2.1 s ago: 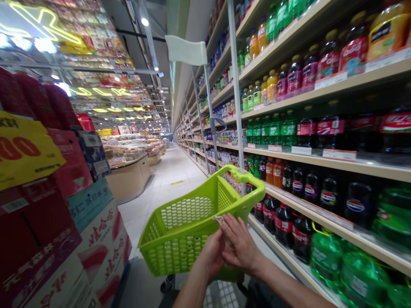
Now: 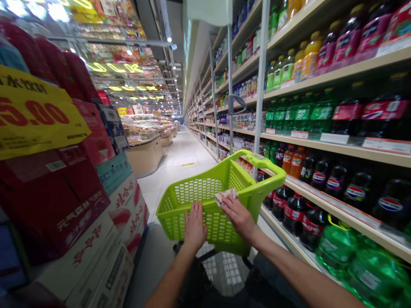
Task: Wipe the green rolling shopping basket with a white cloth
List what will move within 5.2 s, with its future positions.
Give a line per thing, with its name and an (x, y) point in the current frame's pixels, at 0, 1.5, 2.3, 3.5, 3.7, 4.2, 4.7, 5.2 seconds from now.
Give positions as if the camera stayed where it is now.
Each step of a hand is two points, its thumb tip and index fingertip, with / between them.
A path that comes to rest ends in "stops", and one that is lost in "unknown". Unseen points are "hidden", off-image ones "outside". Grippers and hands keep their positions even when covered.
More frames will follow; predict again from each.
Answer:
white cloth: (225, 198) (197, 220) (225, 203) (279, 169) (271, 198) (260, 179) (246, 186) (239, 189)
left hand: (202, 227)/(202, 204) (174, 233)/(176, 213) (203, 228)/(207, 206) (232, 215)/(235, 194) (232, 216)/(235, 194) (235, 217)/(235, 194) stops
right hand: (231, 219)/(221, 213) (197, 234)/(191, 231) (228, 220)/(219, 216) (278, 191)/(270, 182) (278, 208)/(267, 200) (264, 192)/(253, 185) (252, 196)/(242, 188) (244, 201)/(234, 193)

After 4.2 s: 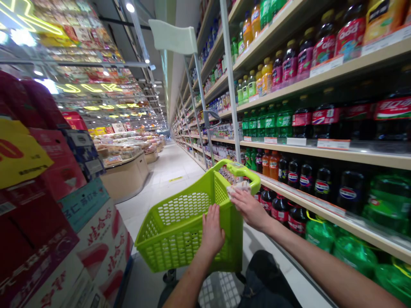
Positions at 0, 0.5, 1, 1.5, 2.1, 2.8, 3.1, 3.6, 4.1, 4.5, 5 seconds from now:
white cloth: (238, 188) (226, 197) (220, 200) (215, 202) (228, 204) (223, 213) (193, 225) (168, 233) (148, 239) (178, 231) (200, 223)
left hand: (219, 231)/(218, 206) (220, 233)/(218, 208) (220, 232)/(217, 208) (222, 210)/(216, 200) (226, 215)/(227, 199) (213, 219)/(217, 207) (193, 227)/(198, 216) (166, 239)/(172, 226) (153, 243)/(154, 231) (176, 237)/(179, 225) (197, 229)/(199, 216)
right hand: (243, 200)/(233, 194) (233, 206)/(223, 200) (226, 212)/(215, 205) (219, 205)/(214, 208) (239, 190)/(236, 189) (228, 200)/(229, 204) (227, 203)/(227, 205) stops

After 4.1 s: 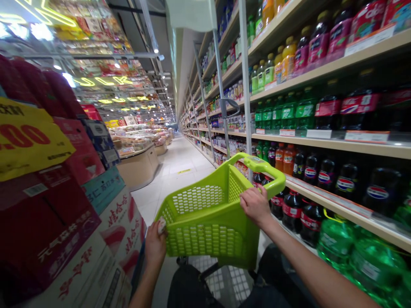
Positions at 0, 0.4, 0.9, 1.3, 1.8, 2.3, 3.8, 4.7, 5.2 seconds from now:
white cloth: (161, 225) (189, 220) (211, 214) (235, 206) (258, 195) (251, 200) (187, 219) (203, 215) (203, 215)
left hand: (166, 230)/(166, 219) (187, 226)/(190, 214) (208, 219)/(210, 207) (229, 214)/(232, 200) (254, 201)/(256, 189) (246, 206)/(249, 193) (185, 227)/(188, 212) (193, 226)/(198, 211) (194, 226)/(199, 211)
right hand: (241, 197)/(240, 199) (241, 197)/(240, 200) (242, 198)/(240, 199) (252, 193)/(248, 190) (272, 186)/(266, 177) (271, 185)/(265, 176) (231, 202)/(228, 201) (228, 206)/(224, 201) (227, 208)/(223, 201)

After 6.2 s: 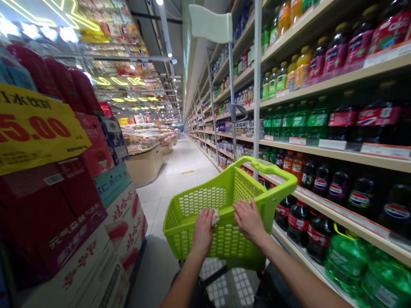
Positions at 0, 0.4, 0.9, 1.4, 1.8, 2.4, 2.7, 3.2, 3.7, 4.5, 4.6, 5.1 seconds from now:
white cloth: (215, 217) (208, 220) (207, 219) (189, 227) (211, 222) (193, 227) (200, 223) (204, 222) (216, 221) (229, 217) (224, 215) (223, 212)
left hand: (206, 226)/(210, 212) (201, 227)/(206, 213) (202, 227)/(206, 213) (186, 230)/(189, 218) (204, 229)/(209, 214) (189, 232)/(192, 220) (195, 227)/(198, 218) (200, 228)/(202, 216) (210, 226)/(213, 213) (225, 220)/(227, 208) (225, 221)/(224, 206) (208, 231)/(208, 216)
right hand: (235, 212)/(231, 206) (236, 212)/(232, 206) (238, 212)/(234, 206) (240, 211)/(235, 205) (241, 211)/(236, 205) (243, 209)/(237, 205) (241, 210)/(237, 205) (242, 210)/(237, 205) (242, 211)/(237, 205) (235, 214)/(229, 207) (228, 218)/(221, 209) (227, 213)/(223, 211)

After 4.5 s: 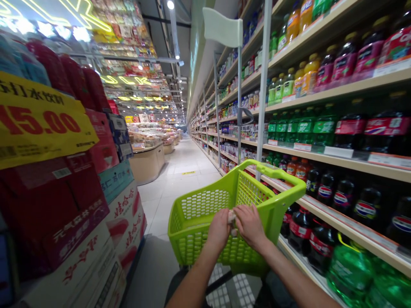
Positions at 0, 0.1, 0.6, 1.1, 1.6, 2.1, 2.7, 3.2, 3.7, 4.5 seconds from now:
white cloth: (232, 220) (227, 218) (226, 215) (231, 220) (242, 213) (241, 214) (262, 199) (256, 199) (253, 200) (256, 198)
left hand: (227, 223)/(230, 210) (228, 223)/(227, 208) (210, 233)/(210, 218) (211, 233)/(211, 219) (210, 233)/(210, 220) (208, 232)/(208, 219) (206, 232)/(207, 219) (205, 232)/(206, 219) (224, 230)/(223, 211) (223, 236)/(223, 212)
right hand: (238, 217)/(232, 210) (231, 221)/(224, 211) (230, 216)/(226, 214) (231, 216)/(228, 215) (244, 208)/(238, 207) (244, 215)/(237, 208) (268, 201)/(259, 192) (263, 204)/(255, 194) stops

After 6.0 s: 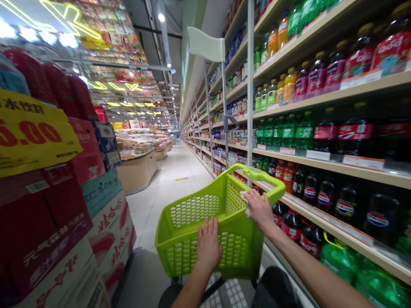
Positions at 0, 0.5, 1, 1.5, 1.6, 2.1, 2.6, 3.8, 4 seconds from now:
green rolling shopping basket: (213, 226) (215, 225) (215, 224) (215, 222) (217, 221) (217, 218) (217, 217) (221, 209) (221, 209)
white cloth: (245, 200) (238, 205) (235, 208) (231, 208) (222, 215) (222, 208) (213, 213) (209, 229) (214, 225)
right hand: (248, 208)/(241, 197) (240, 214)/(233, 204) (240, 216)/(232, 205) (235, 215)/(228, 204) (229, 219)/(221, 209) (230, 216)/(220, 208) (218, 221)/(209, 212) (222, 233)/(210, 225) (227, 235)/(213, 226)

